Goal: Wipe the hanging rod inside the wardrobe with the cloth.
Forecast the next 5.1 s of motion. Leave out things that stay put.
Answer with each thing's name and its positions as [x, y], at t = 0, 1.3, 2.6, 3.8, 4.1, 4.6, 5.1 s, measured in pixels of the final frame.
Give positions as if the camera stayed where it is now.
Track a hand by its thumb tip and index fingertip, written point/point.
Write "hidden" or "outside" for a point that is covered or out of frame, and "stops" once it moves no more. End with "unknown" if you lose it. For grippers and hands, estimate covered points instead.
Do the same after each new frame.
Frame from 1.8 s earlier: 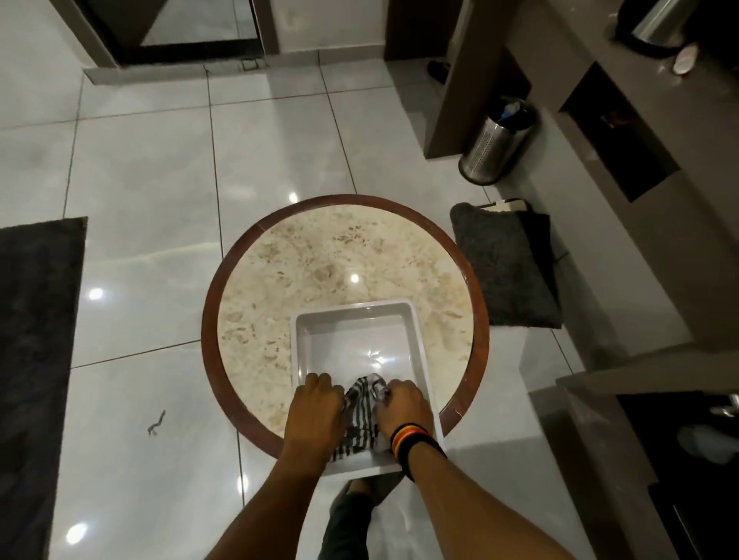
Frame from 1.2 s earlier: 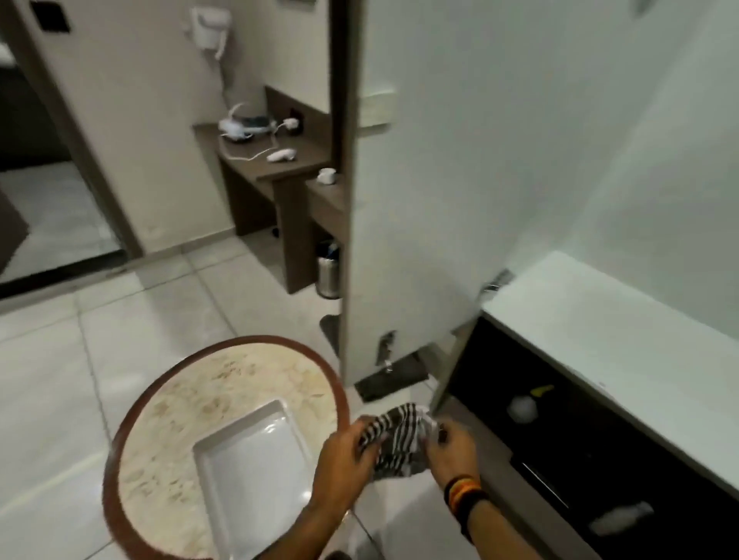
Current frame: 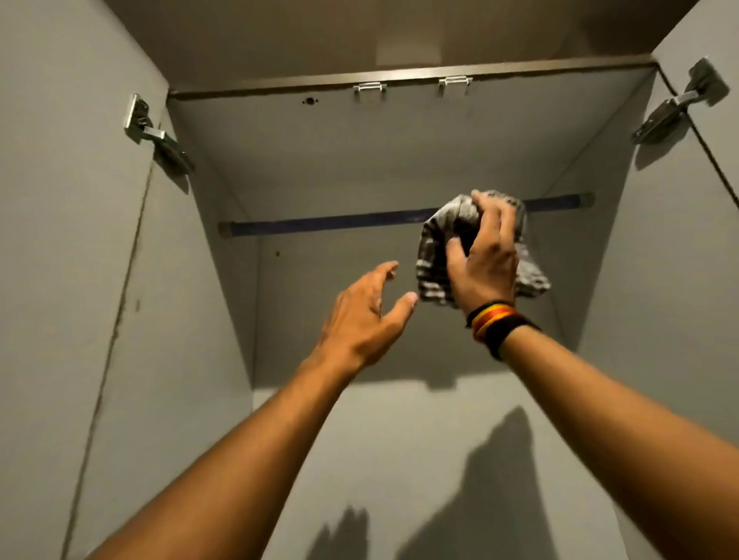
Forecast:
black and white checked cloth: [473, 248] [390, 230] [324, 236] [473, 227] [528, 214] [443, 245] [423, 424]
left hand: [414, 294]/[398, 264] [368, 243]/[365, 213] [313, 242]/[316, 210] [365, 218]/[358, 237] [366, 220]/[358, 250] [414, 229]/[436, 246] [397, 400]/[401, 404]
right hand: [458, 242]/[477, 200] [377, 226]/[378, 217] [401, 232]/[403, 215] [509, 224]/[495, 200] [555, 222]/[556, 201] [470, 247]/[469, 242] [448, 403]/[444, 423]

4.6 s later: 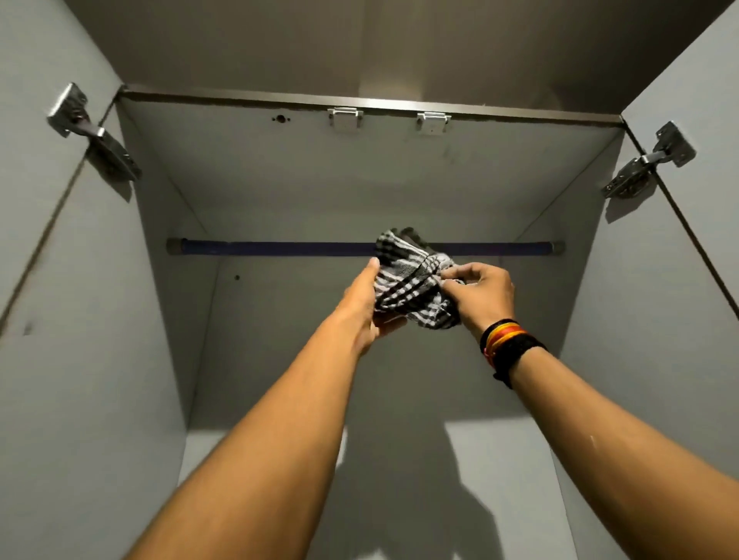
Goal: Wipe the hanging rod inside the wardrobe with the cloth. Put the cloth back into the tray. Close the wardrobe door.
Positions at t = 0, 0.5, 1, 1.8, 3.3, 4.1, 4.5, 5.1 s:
black and white checked cloth: [413, 281] [375, 496] hidden hidden hidden hidden hidden hidden
brown wardrobe door with white inner face: [695, 150] [695, 150] [695, 150] [695, 150] [695, 150] [695, 150] outside outside
left hand: [384, 261]/[406, 281] [346, 464]/[350, 469] unknown
right hand: [442, 285]/[441, 280] [407, 471]/[402, 494] unknown

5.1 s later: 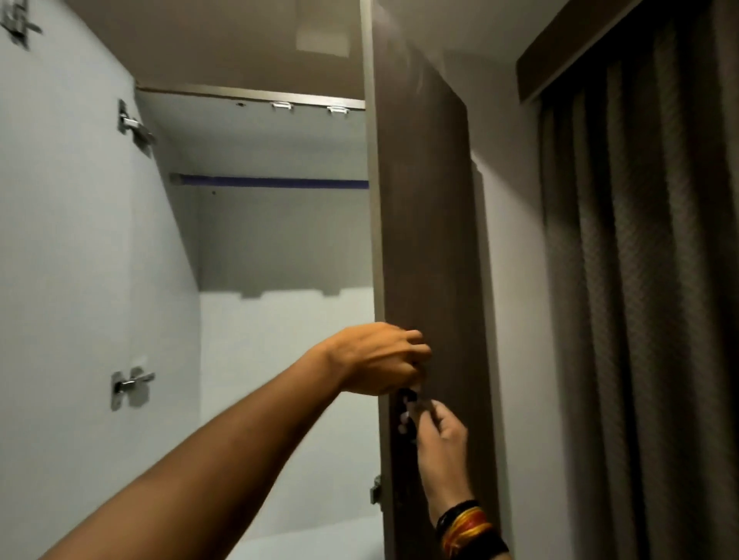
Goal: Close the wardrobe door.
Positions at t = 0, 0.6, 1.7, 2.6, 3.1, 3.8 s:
brown wardrobe door with white inner face: [430, 294] [408, 286] [407, 316] stops
brown wardrobe door with white inner face: [60, 277] [60, 277] [60, 277] outside [53, 326] [218, 322]
left hand: [404, 379]/[418, 378] [343, 362]/[344, 355] [289, 358]/[280, 319] outside [58, 484]/[63, 448] [305, 399]/[303, 394]
right hand: [416, 410]/[406, 423] [341, 384]/[334, 391] [343, 366]/[331, 323] outside outside/[58, 412] [305, 358]/[294, 355]

